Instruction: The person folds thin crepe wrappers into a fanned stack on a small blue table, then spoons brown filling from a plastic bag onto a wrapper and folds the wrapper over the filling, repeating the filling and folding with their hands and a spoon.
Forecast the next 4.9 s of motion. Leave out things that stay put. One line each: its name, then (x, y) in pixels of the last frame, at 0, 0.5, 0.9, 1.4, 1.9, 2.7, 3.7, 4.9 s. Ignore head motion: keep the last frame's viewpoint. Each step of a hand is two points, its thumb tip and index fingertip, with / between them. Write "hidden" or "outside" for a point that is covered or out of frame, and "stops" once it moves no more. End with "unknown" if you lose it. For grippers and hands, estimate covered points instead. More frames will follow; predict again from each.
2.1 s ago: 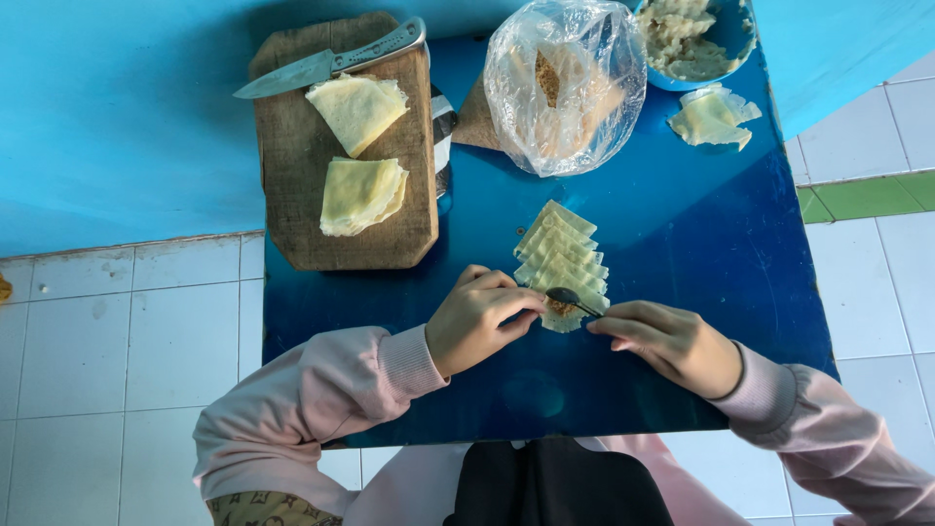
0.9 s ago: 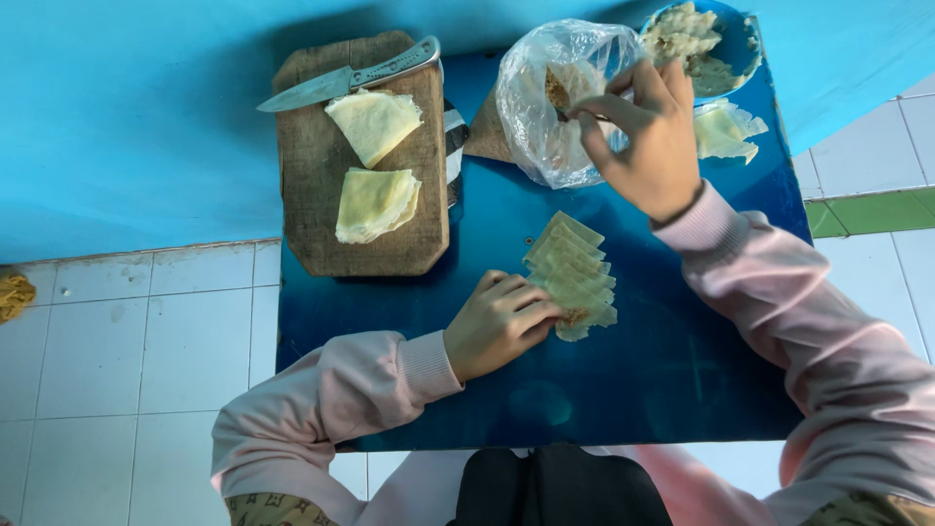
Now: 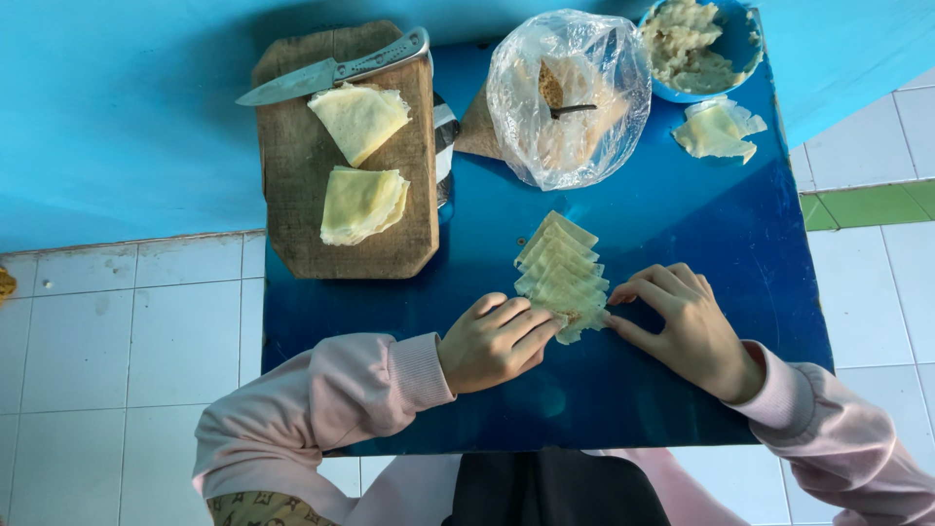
left hand: (545, 341)/(554, 322) (542, 348)/(552, 324) (543, 345)/(555, 325) (543, 338)/(558, 321) (546, 342)/(564, 321) (556, 359)/(554, 328) (560, 324)/(559, 307) (556, 319)/(541, 309)
right hand: (611, 323)/(618, 300) (592, 335)/(601, 317) (584, 340)/(581, 322) (589, 336)/(578, 317) (595, 347)/(579, 327) (606, 336)/(583, 322) (595, 329)/(579, 312) (586, 311)/(594, 303)

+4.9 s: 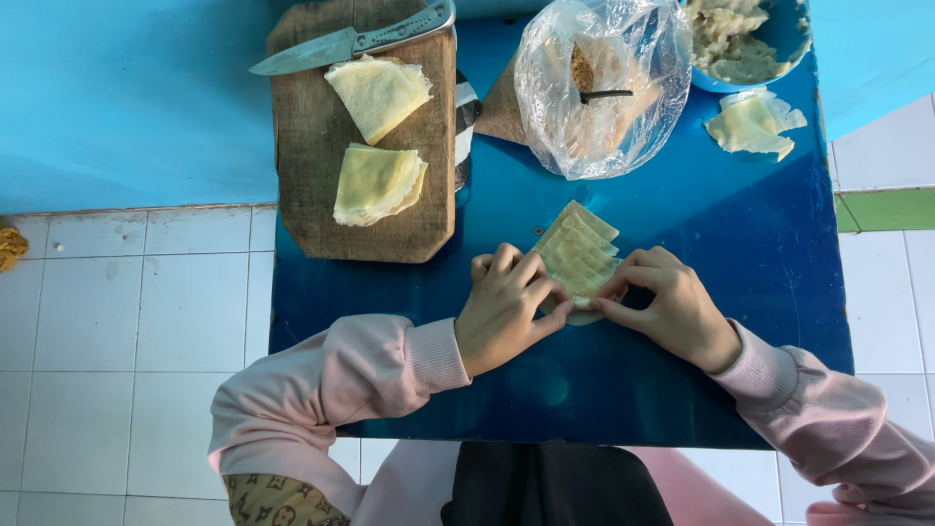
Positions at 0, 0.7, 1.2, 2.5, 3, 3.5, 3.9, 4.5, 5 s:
thin pale crepe wrapper: (581, 298) (583, 289) (578, 292) (581, 277) (587, 277) (583, 276) (581, 272) (580, 269) (578, 265)
left hand: (567, 313)/(552, 302) (567, 308)/(563, 294) (567, 306)/(556, 297) (571, 295)/(565, 280) (574, 292)/(572, 277) (574, 292)/(567, 277) (574, 293)/(570, 270) (573, 287)/(569, 270) (566, 282)/(566, 269)
right hand: (598, 307)/(606, 298) (618, 312)/(593, 291) (597, 311)/(592, 293) (600, 296)/(588, 274) (600, 293)/(596, 273) (600, 295)/(593, 272) (596, 289)/(594, 270) (599, 283)/(591, 265) (598, 280)/(588, 264)

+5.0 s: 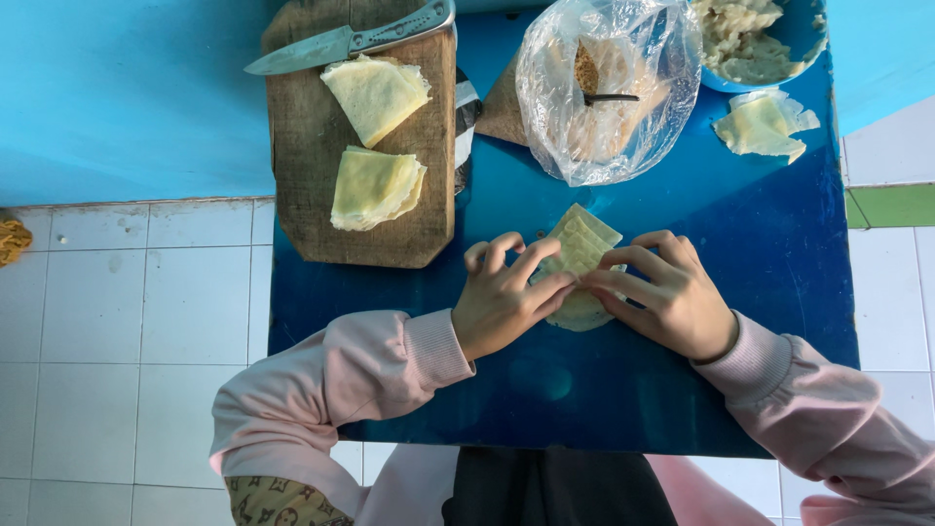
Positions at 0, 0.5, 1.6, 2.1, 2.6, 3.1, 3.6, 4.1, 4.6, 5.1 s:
small black spoon: (603, 98) (603, 98) (603, 98) (603, 98) (603, 98) (603, 98) (603, 98) (603, 98) (595, 99) (587, 63)
thin pale crepe wrapper: (579, 279) (579, 270) (573, 235) (661, 438) (674, 487) hidden hidden hidden hidden hidden
left hand: (566, 295)/(566, 283) (567, 296)/(571, 271) (551, 307)/(546, 295) (551, 346)/(555, 336) (578, 398)/(579, 403) (591, 407)/(595, 410) (587, 402)/(589, 404) (545, 381)/(563, 367) (522, 324)/(538, 311) (516, 313)/(531, 302)
right hand: (598, 295)/(589, 279) (599, 292)/(586, 270) (592, 244)/(589, 221) (692, 458)/(679, 418) (690, 487)/(669, 473) (652, 423)/(642, 420) (651, 445)/(651, 437) outside (587, 139)/(591, 88) (585, 60)/(583, 48)

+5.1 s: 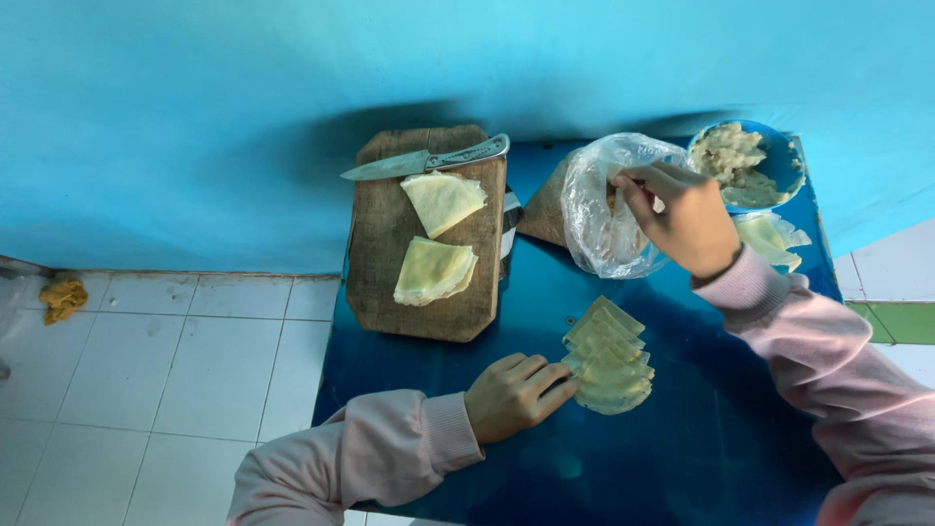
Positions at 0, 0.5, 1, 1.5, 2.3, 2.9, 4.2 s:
small black spoon: (619, 183) (658, 178) (686, 193) (660, 379) (653, 394) (649, 401) (642, 400)
thin pale crepe wrapper: (612, 386) (612, 386) (612, 386) (612, 386) (623, 401) (619, 398) (615, 399)
left hand: (560, 390)/(574, 380) (565, 388)/(577, 378) (564, 390)/(582, 378) (573, 419)/(583, 413) (606, 434)/(607, 427) (601, 429)/(603, 420) (594, 422)/(601, 417)
right hand: (624, 185)/(622, 176) (679, 169)/(664, 173) (743, 183)/(717, 191) (711, 383)/(688, 386) (700, 412)/(678, 406) (691, 430)/(673, 417) (681, 408)/(666, 398)

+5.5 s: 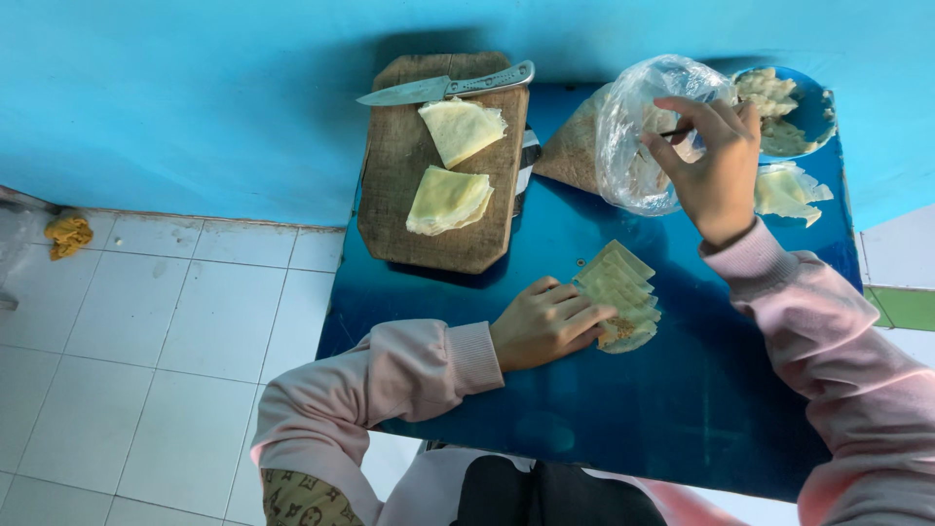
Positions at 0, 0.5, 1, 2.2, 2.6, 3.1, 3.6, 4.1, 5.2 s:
thin pale crepe wrapper: (624, 326) (620, 313) stops
right hand: (645, 138)/(657, 109) (664, 307)/(659, 288) (654, 323)/(649, 305) (655, 324)/(642, 305) (631, 321)/(632, 302) (632, 328)/(647, 287) (638, 331)/(633, 309) (633, 341)/(624, 318) (631, 323)/(632, 308)

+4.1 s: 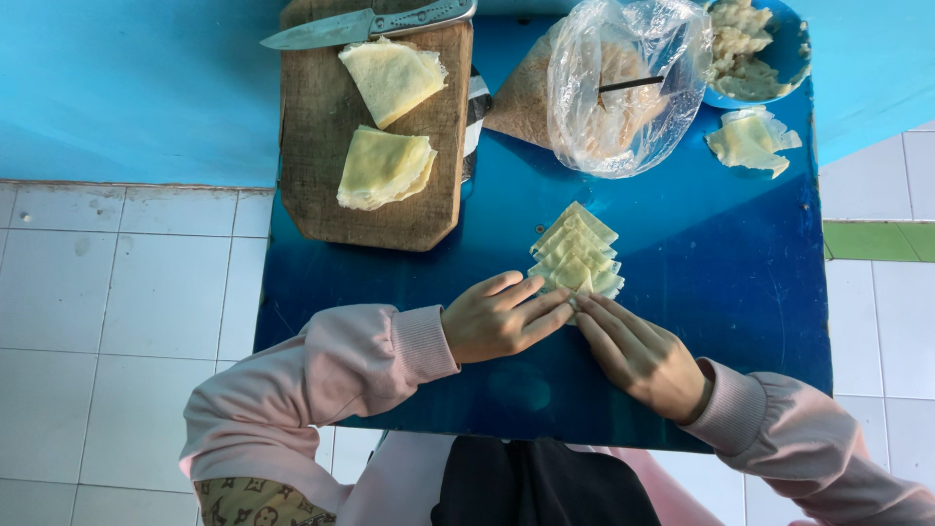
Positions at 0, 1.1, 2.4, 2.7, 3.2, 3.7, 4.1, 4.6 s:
left hand: (549, 314)/(569, 301) (567, 320)/(556, 310) (567, 308)/(549, 298) (567, 301)/(544, 288) (567, 304)/(563, 293) (578, 314)/(565, 300) (574, 298)/(560, 286) (574, 298)/(566, 286)
right hand: (594, 333)/(585, 310) (593, 312)/(593, 296) (598, 303)/(591, 286) (598, 294)/(592, 284) (597, 309)/(593, 292) (597, 318)/(593, 299) (594, 297)/(587, 281) (595, 298)/(588, 283)

